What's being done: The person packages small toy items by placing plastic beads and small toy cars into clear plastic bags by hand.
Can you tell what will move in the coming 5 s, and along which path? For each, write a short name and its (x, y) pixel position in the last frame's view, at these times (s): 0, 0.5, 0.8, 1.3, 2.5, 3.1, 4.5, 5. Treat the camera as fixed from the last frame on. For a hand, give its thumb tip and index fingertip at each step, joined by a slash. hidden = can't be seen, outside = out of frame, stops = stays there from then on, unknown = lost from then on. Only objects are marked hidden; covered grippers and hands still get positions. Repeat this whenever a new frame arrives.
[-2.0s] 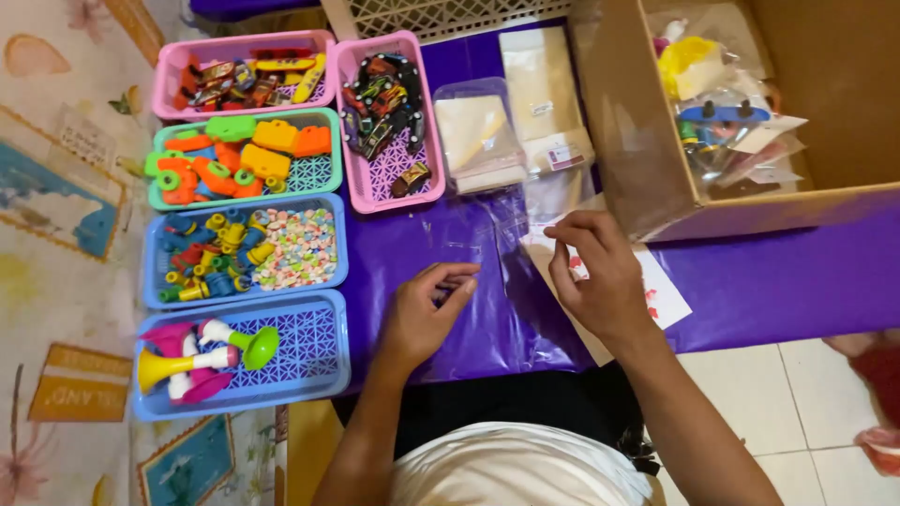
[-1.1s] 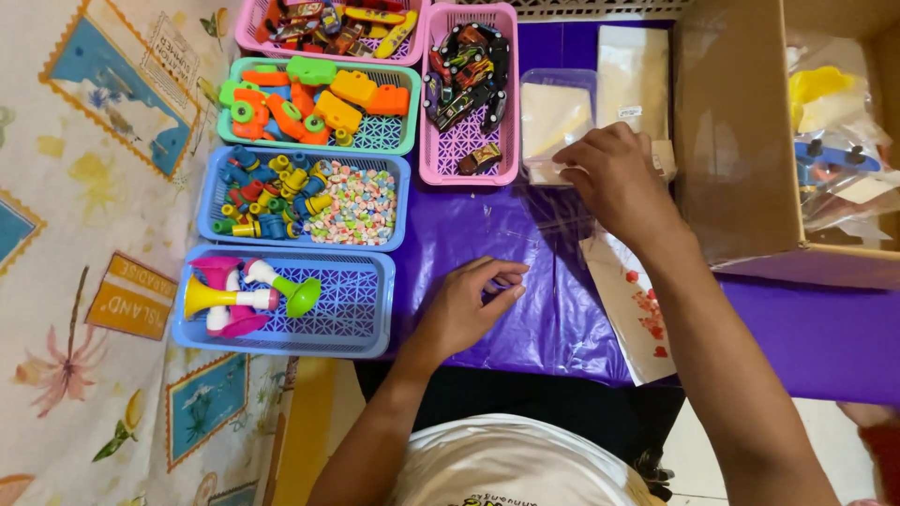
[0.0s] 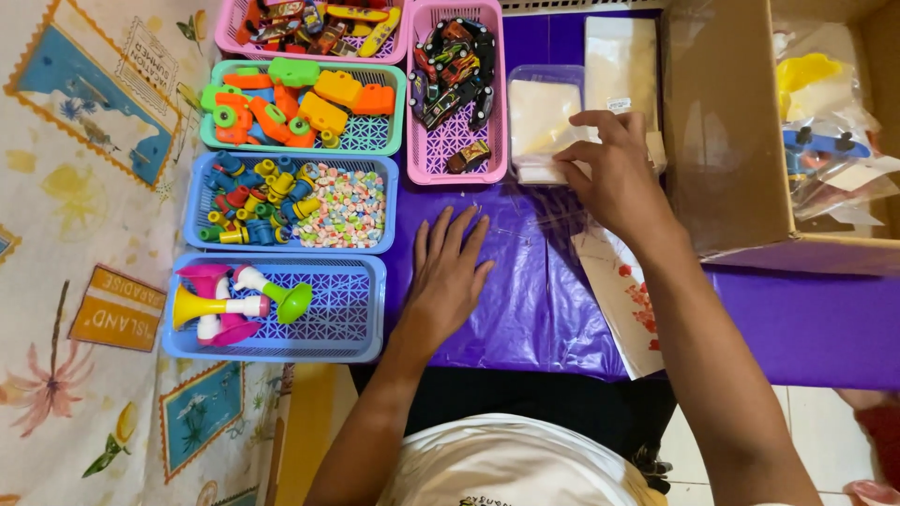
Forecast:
small clear plastic bag: (551, 141) (539, 226) (538, 279) (533, 275) (481, 278) (500, 297) (491, 280) (494, 277)
left hand: (490, 265)/(486, 220) (529, 279)/(475, 183) (516, 278)/(513, 260) (519, 289)/(505, 272) (509, 275)/(458, 207) (508, 294)/(485, 215) (475, 261)/(474, 214) (465, 262)/(441, 221)
right hand: (564, 166)/(562, 162) (590, 224)/(582, 220) (570, 264)/(564, 261) (546, 283)/(544, 273) (506, 325)/(486, 297) (501, 335)/(479, 301) (505, 325)/(479, 300) (507, 332)/(502, 295)

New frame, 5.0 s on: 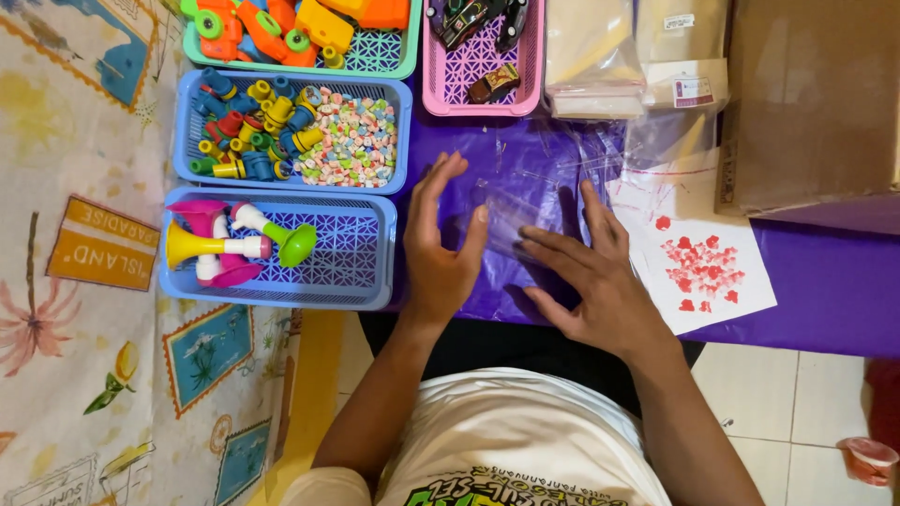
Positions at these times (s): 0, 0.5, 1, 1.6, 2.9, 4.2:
handful of small pastel beads: hidden hidden hidden hidden (285, 195) (306, 223)
left hand: (483, 207)/(457, 158) (428, 195)/(399, 145) (213, 178)/(262, 121) (254, 187)/(273, 140) (248, 183)/(274, 118) (249, 182)/(276, 125)
right hand: (526, 286)/(522, 245) (579, 251)/(568, 257) (449, 191)/(434, 175) (367, 153)/(367, 143) (373, 156)/(386, 139) (361, 157)/(367, 143)

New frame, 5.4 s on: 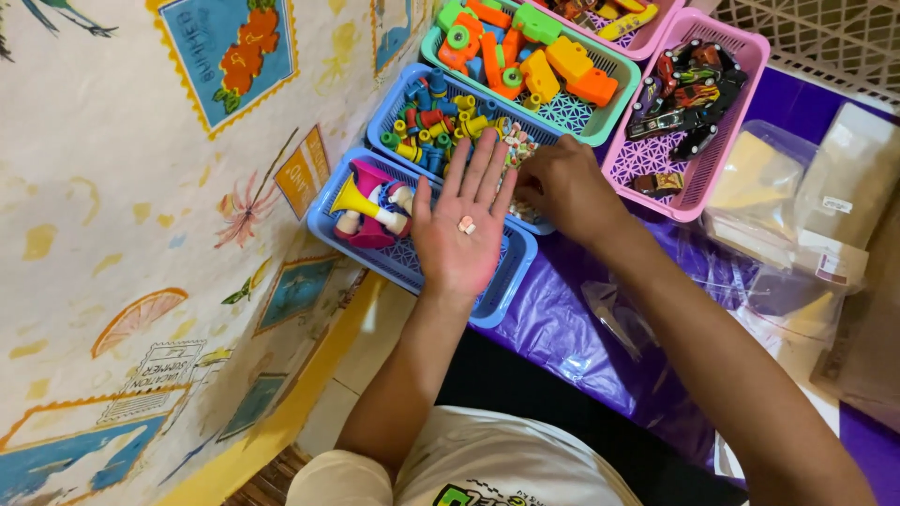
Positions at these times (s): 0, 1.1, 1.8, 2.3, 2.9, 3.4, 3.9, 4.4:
handful of small pastel beads: (467, 225) (468, 226) (480, 226) (475, 229) (476, 231) (487, 235) (470, 227) (468, 230)
left hand: (421, 176)/(467, 137) (461, 184)/(474, 136) (452, 180)/(495, 139) (463, 180)/(483, 137) (438, 178)/(488, 142) (458, 178)/(501, 142) (439, 173)/(483, 137) (432, 177)/(478, 141)
right hand: (517, 190)/(519, 183) (522, 180)/(530, 174) (486, 204)/(480, 195) (529, 179)/(534, 169) (522, 167)/(527, 154) (473, 221)/(473, 212) (535, 174)/(536, 159) (526, 168)/(531, 157)

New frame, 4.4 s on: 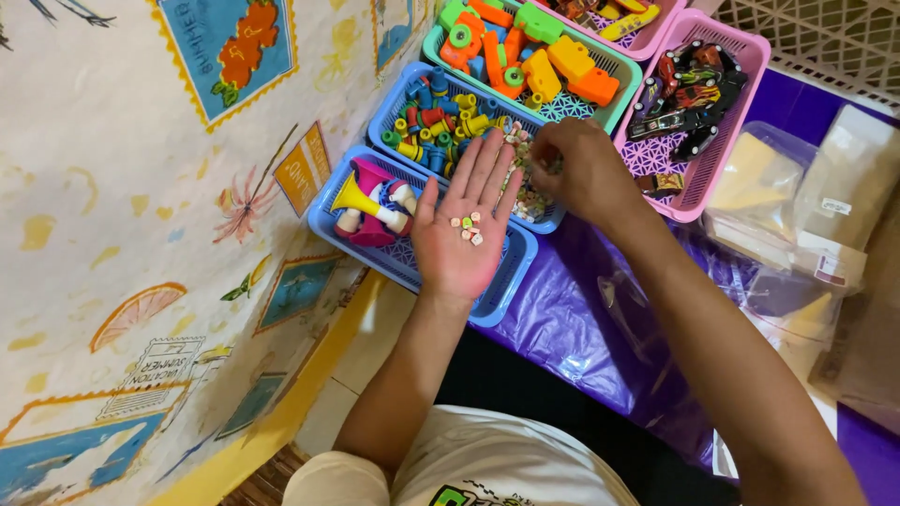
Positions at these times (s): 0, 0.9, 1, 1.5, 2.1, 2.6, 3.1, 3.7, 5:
handful of small pastel beads: (468, 228) (471, 230) (470, 230) (470, 226) (476, 227) (487, 233) (561, 274) (598, 299) (658, 331)
left hand: (433, 175)/(479, 139) (481, 201)/(485, 138) (482, 214)/(478, 136) (442, 185)/(482, 137) (443, 176)/(483, 139) (446, 179)/(502, 142) (536, 206)/(608, 178) (575, 224)/(653, 205) (665, 271)/(716, 263)
right hand: (527, 167)/(532, 156) (547, 172)/(541, 160) (544, 178)/(546, 166) (536, 164)/(551, 168) (491, 189)/(498, 180) (487, 261)/(483, 204) (576, 298)/(579, 249) (614, 317)/(624, 280) (664, 343)/(674, 327)

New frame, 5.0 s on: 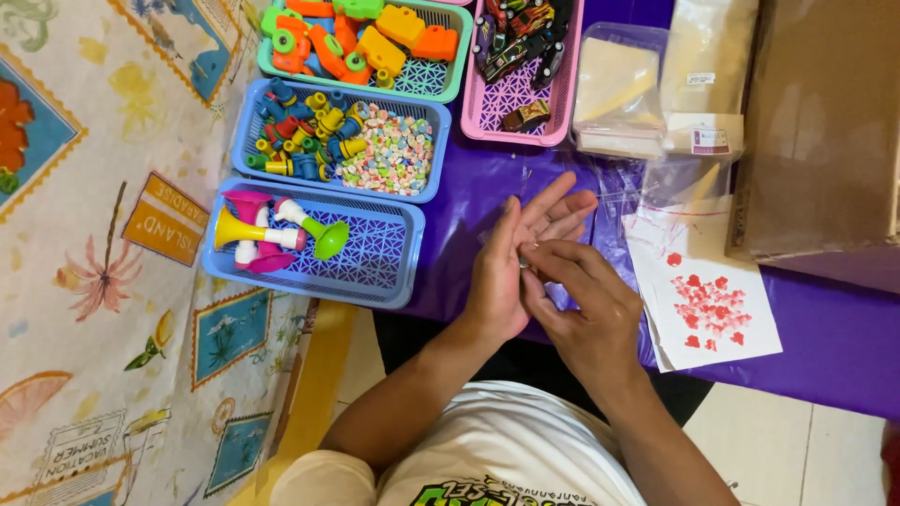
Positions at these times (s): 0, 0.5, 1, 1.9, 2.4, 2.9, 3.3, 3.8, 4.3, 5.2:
small clear plastic bag: (541, 253) (541, 253) (541, 253) (562, 265) (576, 268) (575, 273) (569, 291) (565, 294) (563, 296) (549, 304)
handful of small pastel beads: (525, 259) (545, 261) (607, 255) (592, 259) (608, 272) (584, 274) (566, 276) (569, 275) (570, 283) (542, 286)
left hand: (513, 200)/(570, 175) (520, 202)/(581, 177) (559, 289)/(564, 190) (580, 300)/(595, 224) (600, 305)/(612, 236) (598, 302)/(611, 235) (594, 294)/(609, 231) (580, 292)/(596, 239) (574, 290)/(585, 242) (530, 335)/(555, 262)
right hand: (526, 268)/(523, 251) (541, 276)/(553, 257) (603, 268)/(615, 247) (590, 267)/(595, 250) (611, 280)/(606, 267) (618, 276)/(613, 270) (611, 285)/(607, 278) (629, 290)/(623, 277) (617, 349)/(616, 341) (567, 283)/(562, 265)

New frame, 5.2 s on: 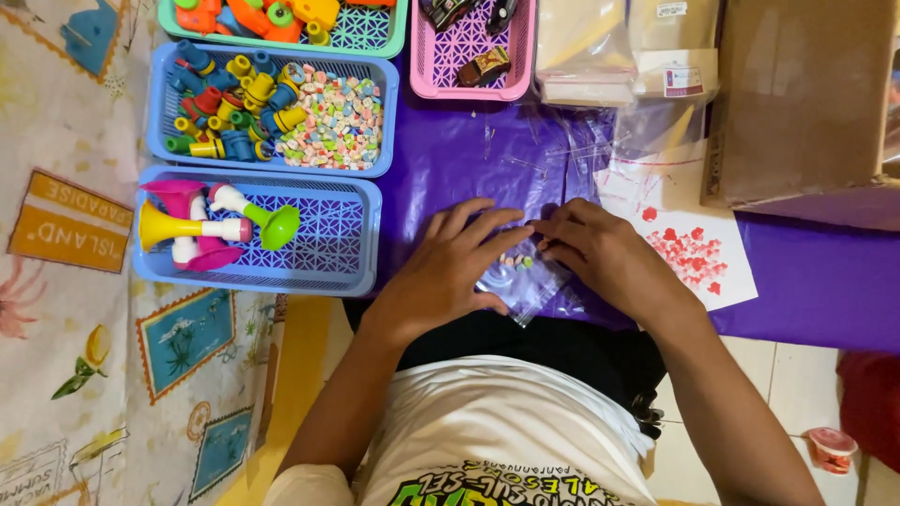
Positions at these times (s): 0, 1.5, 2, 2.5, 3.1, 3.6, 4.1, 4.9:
small clear plastic bag: (525, 275) (509, 266) (507, 262) (519, 253) (561, 248) (572, 222) (565, 203) (564, 210)
handful of small pastel beads: (516, 260) (499, 259) (504, 259) (515, 249) (533, 261) (537, 239) (530, 233) (537, 254)
left hand: (506, 313)/(528, 233) (503, 299)/(514, 230) (510, 292)/(515, 217) (514, 295)/(516, 209) (529, 292)/(545, 225) (532, 257)/(536, 211) (518, 252)/(513, 191) (538, 253)/(546, 202)
right hand: (542, 254)/(535, 234) (537, 284)/(534, 272) (523, 269)/(519, 262) (551, 265)/(547, 260) (612, 243)/(624, 249) (668, 235)/(676, 173) (585, 247)/(588, 244) (583, 260)/(582, 257)

